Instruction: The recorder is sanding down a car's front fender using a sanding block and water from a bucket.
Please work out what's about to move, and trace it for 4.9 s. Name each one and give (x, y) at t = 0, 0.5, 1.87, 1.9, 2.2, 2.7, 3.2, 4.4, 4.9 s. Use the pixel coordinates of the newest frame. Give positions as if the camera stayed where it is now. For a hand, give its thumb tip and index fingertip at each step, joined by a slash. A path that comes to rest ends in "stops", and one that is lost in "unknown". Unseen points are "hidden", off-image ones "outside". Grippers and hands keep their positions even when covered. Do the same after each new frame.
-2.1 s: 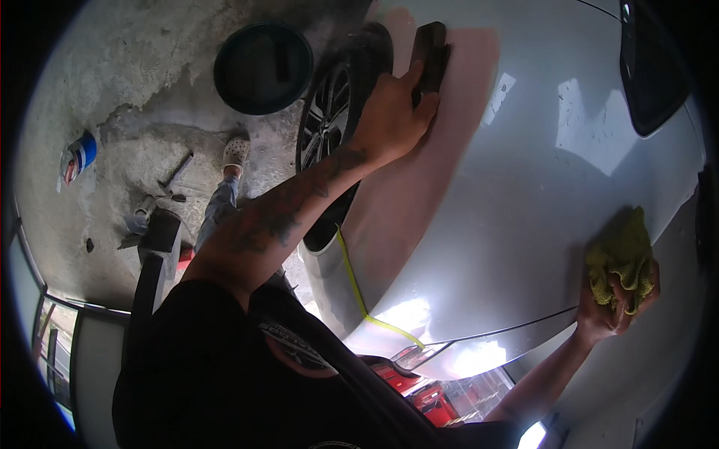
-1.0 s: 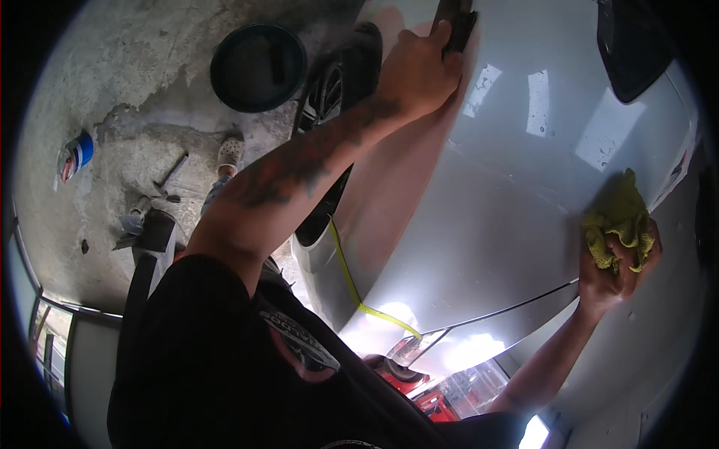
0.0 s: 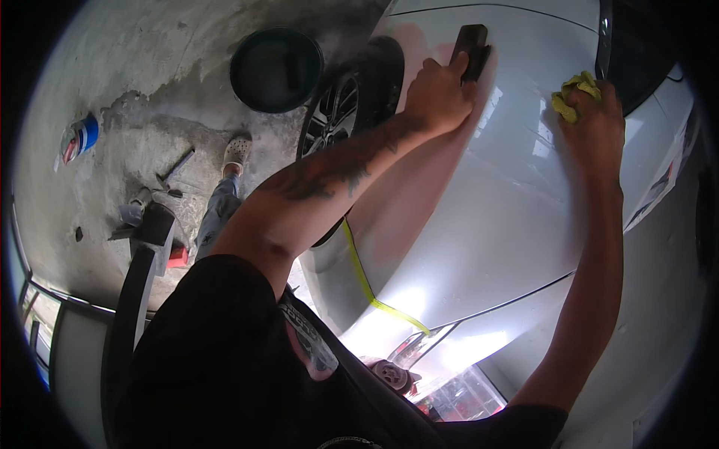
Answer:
dark sanding block: (469, 58) (469, 101) (440, 44) (440, 51) (448, 65) (450, 103) (433, 128) (437, 217) (429, 170)
yellow-green cloth: (575, 95) (617, 230) (620, 221) (620, 222) (621, 225) (624, 224) (633, 205) (641, 203) (641, 203)
left hand: (473, 93)/(458, 64) (464, 121)/(455, 84) (444, 77)/(431, 49) (442, 86)/(431, 56) (443, 99)/(435, 61) (431, 137)/(434, 97) (413, 165)/(419, 126) (411, 236)/(423, 210) (405, 201)/(412, 169)
right hand: (573, 118)/(580, 104) (596, 230)/(609, 236) (602, 224)/(615, 231) (601, 224)/(615, 230) (603, 225)/(615, 230) (603, 221)/(618, 225) (611, 204)/(625, 201) (622, 198)/(634, 191) (623, 202)/(633, 196)

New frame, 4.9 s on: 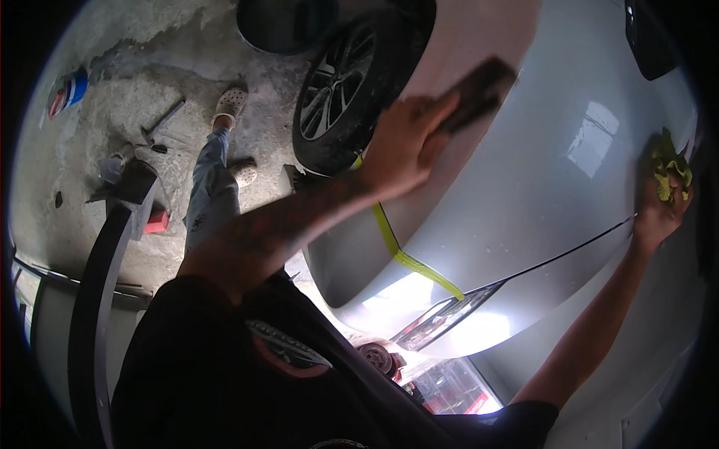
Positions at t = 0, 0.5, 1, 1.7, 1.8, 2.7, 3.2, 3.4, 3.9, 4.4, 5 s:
dark sanding block: (470, 99) (441, 76) (458, 64) (480, 59) (469, 3) (492, 2) (506, 1) (519, 62) (518, 34) (510, 1) (511, 44)
yellow-green cloth: (670, 166) (668, 160) (667, 170) (662, 189) (662, 182) (656, 188) (656, 182) (657, 191) (658, 188) (657, 191) (644, 112)
left hand: (437, 135)/(452, 93) (423, 124)/(430, 81) (439, 107)/(446, 64) (462, 89)/(467, 43) (469, 37)/(460, 8) (488, 31)/(484, 4) (495, 36)/(497, 4) (508, 92)/(510, 48) (506, 55)/(506, 22) (504, 38)/(495, 5) (504, 79)/(501, 34)
right hand: (653, 165)/(663, 159) (652, 165)/(661, 158) (649, 171)/(658, 166) (649, 192)/(658, 187) (646, 189)/(657, 184) (642, 195)/(653, 192) (641, 188)/(653, 185) (641, 193)/(654, 191) (644, 188)/(655, 184) (638, 196)/(650, 199) (635, 121)/(644, 111)

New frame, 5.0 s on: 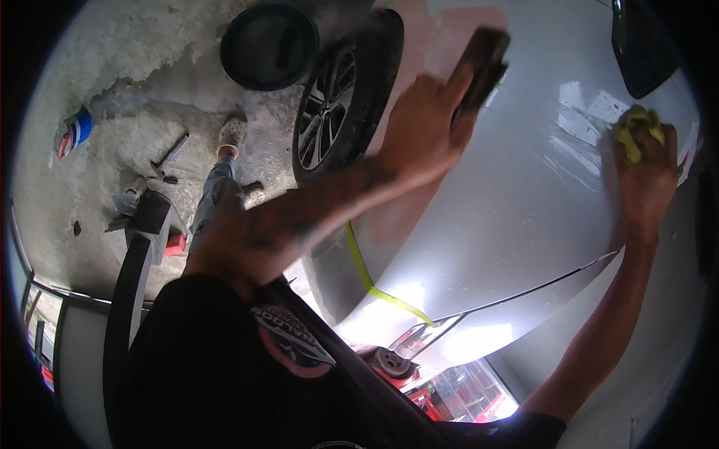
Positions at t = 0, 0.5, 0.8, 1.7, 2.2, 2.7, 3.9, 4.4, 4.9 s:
dark sanding block: (477, 75) (471, 124) (455, 5) (443, 84) (425, 104) (445, 109) (360, 10) (265, 111) (285, 125)
yellow-green cloth: (638, 130) (628, 248) (631, 244) (647, 235) (653, 228) (652, 228) (623, 148) (435, 38) (353, 253)
left hand: (471, 115)/(467, 65) (454, 159)/(463, 106) (453, 45)/(439, 16) (419, 127)/(424, 84) (405, 147)/(414, 109) (418, 154)/(429, 114) (361, 31)/(358, 6) (261, 128)/(259, 106) (287, 163)/(276, 125)
right hand: (628, 141)/(638, 130) (608, 248)/(621, 259) (605, 243)/(621, 255) (628, 219)/(638, 222) (633, 217)/(643, 216) (632, 218)/(635, 212) (602, 161)/(615, 138) (442, 58)/(430, 30) (354, 273)/(348, 243)

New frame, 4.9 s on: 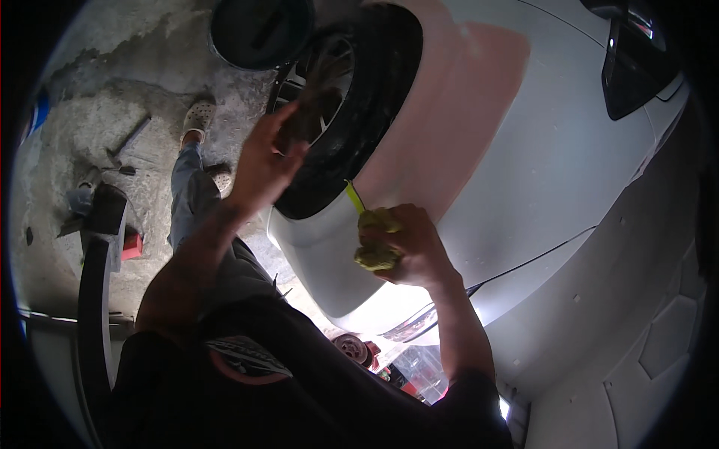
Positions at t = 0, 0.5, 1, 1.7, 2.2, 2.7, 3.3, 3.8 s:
dark sanding block: (309, 103) (530, 259) (595, 277) (592, 277) (601, 271) (606, 260) (601, 269) (602, 274)
yellow-green cloth: (376, 239) (515, 271) (590, 264) (590, 259) (596, 276) (596, 271) (594, 277) (596, 280)
left hand: (306, 145)/(298, 102) (473, 278)/(506, 249) (446, 218)/(436, 152) (497, 73)/(466, 33) (467, 141)/(453, 84) (438, 196)/(429, 134) (494, 145)/(476, 85) (504, 113)/(482, 62)
right hand: (375, 259)/(373, 229) (520, 278)/(544, 247) (596, 295)/(610, 265) (575, 256)/(599, 287) (602, 299)/(617, 265) (609, 286)/(619, 256) (602, 298)/(610, 272) (605, 299)/(608, 273)

